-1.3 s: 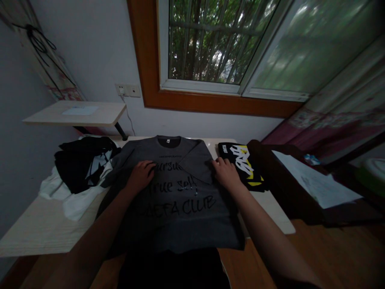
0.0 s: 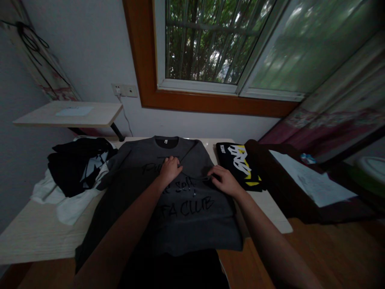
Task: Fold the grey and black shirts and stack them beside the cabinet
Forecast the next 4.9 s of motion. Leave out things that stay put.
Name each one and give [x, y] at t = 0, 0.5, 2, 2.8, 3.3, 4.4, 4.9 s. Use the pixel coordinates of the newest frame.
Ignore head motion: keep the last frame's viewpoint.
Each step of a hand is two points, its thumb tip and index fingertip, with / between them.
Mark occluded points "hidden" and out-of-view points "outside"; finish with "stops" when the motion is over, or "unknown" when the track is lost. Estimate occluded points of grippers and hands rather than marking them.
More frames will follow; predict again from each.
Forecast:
left hand: [181, 167]/[180, 166] [177, 170]/[176, 164] [178, 160]/[178, 156] [175, 159]/[175, 155] [178, 163]/[181, 157] [147, 172]/[147, 164] [141, 169]/[141, 163]
right hand: [212, 178]/[209, 178] [201, 150]/[197, 143] [197, 154]/[196, 147] [196, 149]/[195, 142] [198, 168]/[199, 159] [205, 180]/[203, 174] [202, 159]/[203, 155]

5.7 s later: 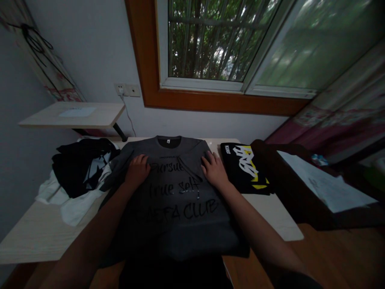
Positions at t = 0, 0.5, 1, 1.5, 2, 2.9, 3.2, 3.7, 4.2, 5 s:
left hand: [148, 164]/[149, 157] [165, 166]/[167, 160] [178, 161]/[181, 158] [177, 159]/[179, 159] [177, 165]/[181, 161] [147, 179]/[150, 171] [147, 180]/[150, 172] [154, 190]/[159, 180] [158, 197]/[163, 185] [123, 164]/[122, 159]
right hand: [203, 166]/[202, 158] [200, 185]/[202, 180] [204, 185]/[203, 183] [205, 187]/[203, 184] [211, 190]/[208, 184] [212, 172]/[211, 164] [214, 168]/[212, 163] [221, 173]/[219, 170] [211, 171]/[207, 166] [191, 166]/[190, 160]

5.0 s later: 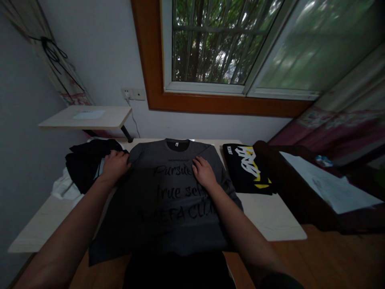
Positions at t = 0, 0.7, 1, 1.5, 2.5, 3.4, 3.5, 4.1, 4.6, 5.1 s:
left hand: [130, 163]/[129, 158] [133, 146]/[130, 139] [148, 152]/[146, 141] [126, 175]/[131, 165] [123, 181]/[128, 175] [143, 146]/[140, 144] [143, 146]/[141, 145] [138, 144]/[137, 143] [157, 153]/[158, 146] [160, 150]/[159, 145]
right hand: [194, 166]/[193, 160] [195, 167]/[193, 161] [195, 167]/[193, 161] [190, 169]/[186, 163] [147, 183]/[147, 183] [165, 168]/[164, 164] [165, 168]/[163, 163] [164, 168]/[162, 162] [168, 165]/[164, 159] [169, 165]/[165, 160]

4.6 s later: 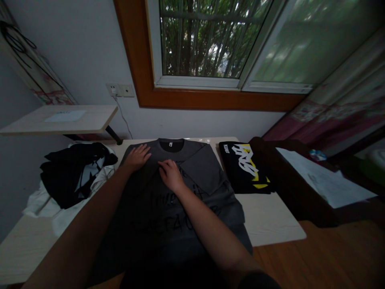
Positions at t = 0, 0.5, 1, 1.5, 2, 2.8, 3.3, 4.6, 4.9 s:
grey t-shirt with black lettering: [174, 210] [174, 210] [174, 211] [173, 208] [173, 203] [173, 201] [173, 200] [171, 179] [171, 179]
left hand: [150, 155]/[150, 148] [152, 153]/[151, 147] [150, 152]/[147, 145] [149, 149]/[145, 143] [149, 148]/[145, 142] [124, 177]/[124, 169] [125, 172]/[128, 164] [130, 154]/[128, 147] [129, 161]/[128, 153]
right hand: [161, 169]/[157, 163] [163, 169]/[158, 164] [199, 151]/[199, 149] [197, 147]/[197, 145] [196, 146]/[197, 141] [209, 168]/[211, 159] [210, 166]/[211, 159] [206, 152]/[207, 146] [208, 159]/[209, 152]

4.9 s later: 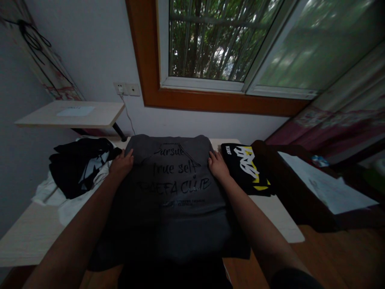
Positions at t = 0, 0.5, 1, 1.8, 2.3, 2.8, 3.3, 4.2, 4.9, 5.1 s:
grey t-shirt with black lettering: [172, 177] [172, 177] [172, 177] [172, 165] stops
left hand: [133, 157]/[132, 150] [132, 159]/[132, 153] [132, 157]/[131, 151] [136, 148]/[137, 142] [152, 157]/[155, 147] [151, 175]/[155, 167] [132, 186]/[137, 176] [118, 194]/[124, 184] [110, 194]/[110, 184] [110, 193]/[110, 184]
right hand: [210, 159]/[210, 152] [210, 160]/[210, 154] [210, 159]/[211, 153] [208, 150]/[209, 145] [191, 158]/[193, 150] [204, 174]/[202, 166] [214, 180]/[212, 172] [217, 184]/[215, 174] [221, 186]/[218, 178] [222, 186]/[218, 178]

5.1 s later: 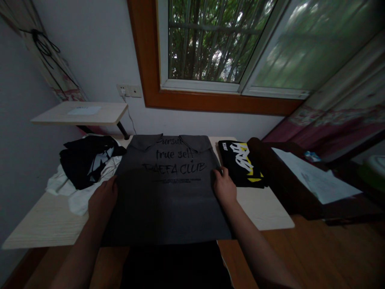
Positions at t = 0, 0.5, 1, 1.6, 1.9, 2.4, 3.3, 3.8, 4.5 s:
grey t-shirt with black lettering: [172, 161] [172, 161] [172, 161] [172, 162] [172, 168] [172, 168] [173, 179] stops
left hand: [116, 184]/[116, 176] [112, 193]/[113, 184] [117, 186]/[118, 176] [116, 186]/[117, 178] [112, 194]/[114, 187] [115, 183]/[116, 173] [109, 195]/[114, 187] [113, 190]/[117, 181] [149, 164]/[148, 156]
right hand: [218, 178]/[214, 171] [221, 184]/[220, 176] [219, 181]/[220, 172] [223, 183]/[221, 176] [227, 189]/[223, 182] [222, 174]/[221, 170] [226, 184]/[223, 180] [226, 177]/[227, 177] [213, 159]/[214, 158]

